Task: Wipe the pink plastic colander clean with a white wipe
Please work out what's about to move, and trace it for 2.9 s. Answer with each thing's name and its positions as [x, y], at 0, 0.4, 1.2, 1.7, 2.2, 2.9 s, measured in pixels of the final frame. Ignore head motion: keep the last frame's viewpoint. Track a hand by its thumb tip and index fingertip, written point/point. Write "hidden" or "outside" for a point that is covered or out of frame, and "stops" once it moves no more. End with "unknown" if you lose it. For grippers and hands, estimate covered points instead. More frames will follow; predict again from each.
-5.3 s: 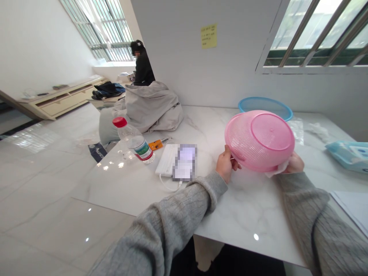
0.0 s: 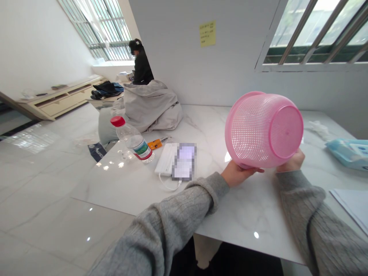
pink plastic colander: [264, 130] [257, 132] [252, 134] [249, 132] [254, 124] [279, 116]
left hand: [263, 170]/[262, 168] [263, 169]/[264, 164] [267, 173]/[265, 167] [261, 165]/[260, 166] [255, 158]/[255, 166] [247, 153]/[244, 156]

